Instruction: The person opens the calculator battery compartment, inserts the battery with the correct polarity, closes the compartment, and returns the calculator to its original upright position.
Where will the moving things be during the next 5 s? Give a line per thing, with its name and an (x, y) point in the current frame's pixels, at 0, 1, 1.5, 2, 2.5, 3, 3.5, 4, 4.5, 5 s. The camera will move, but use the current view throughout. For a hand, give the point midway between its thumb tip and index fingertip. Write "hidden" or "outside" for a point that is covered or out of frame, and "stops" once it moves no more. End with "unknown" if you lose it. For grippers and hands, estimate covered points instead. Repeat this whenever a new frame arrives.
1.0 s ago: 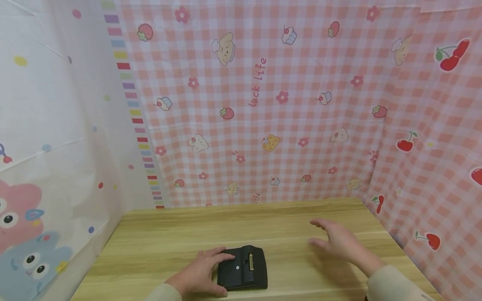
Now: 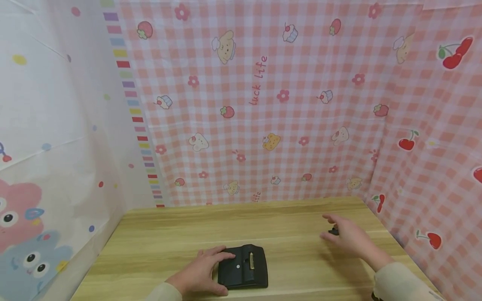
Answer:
right hand: (315, 222) (326, 213) (328, 217) (327, 219) (325, 221) (325, 222) (324, 222) (325, 224) stops

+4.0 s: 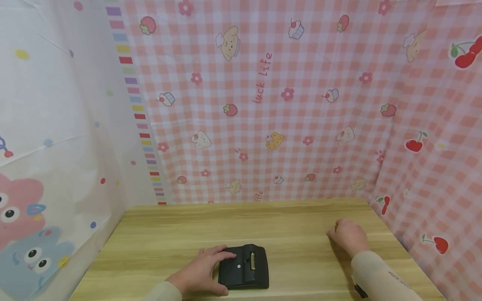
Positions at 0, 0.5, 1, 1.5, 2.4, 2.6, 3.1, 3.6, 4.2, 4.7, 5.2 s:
small black battery cover: hidden hidden hidden (337, 228) (338, 225) (338, 225) (339, 225) (338, 221) (324, 214) (290, 228) (269, 248)
right hand: (328, 225) (329, 228) (330, 227) (329, 224) (329, 220) (329, 221) (329, 221) (326, 218) (315, 213) (284, 227) (265, 245)

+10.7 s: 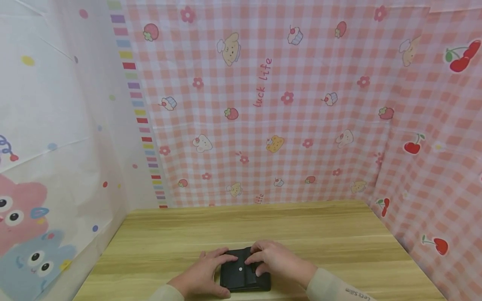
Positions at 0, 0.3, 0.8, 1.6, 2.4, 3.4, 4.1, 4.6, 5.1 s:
right hand: (249, 264) (249, 264) (248, 265) (249, 258) (255, 245) (251, 250) stops

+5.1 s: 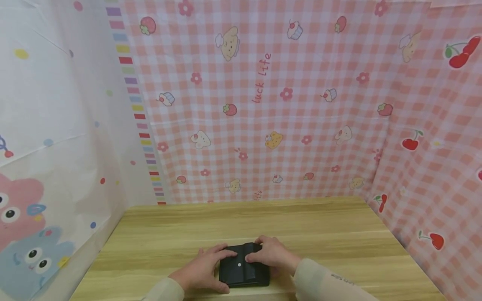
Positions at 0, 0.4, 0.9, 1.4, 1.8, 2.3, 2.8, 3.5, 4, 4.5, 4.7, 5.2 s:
right hand: (250, 246) (250, 247) (253, 240) (259, 235) (258, 241) (255, 249) (252, 255) (253, 257) (253, 258) (255, 257) (255, 257) (258, 255)

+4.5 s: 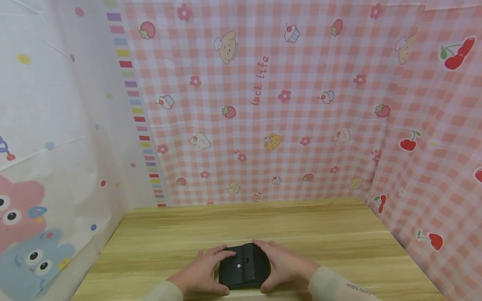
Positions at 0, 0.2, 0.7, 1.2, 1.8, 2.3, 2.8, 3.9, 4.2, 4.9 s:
black calculator: (245, 266) (246, 266) (247, 263) (248, 259) (249, 258) (250, 256) (251, 254) (252, 254) (252, 253) (251, 250)
small black battery cover: (251, 260) (252, 260) (254, 257) (256, 253) (258, 251) (258, 250) (260, 247) (261, 246) (261, 245) (258, 240)
left hand: (233, 266) (234, 266) (233, 263) (232, 265) (232, 265) (232, 265) (233, 262) (232, 258) stops
right hand: (254, 259) (255, 259) (258, 257) (260, 253) (262, 253) (262, 252) (263, 249) (263, 250) (264, 249) (267, 242)

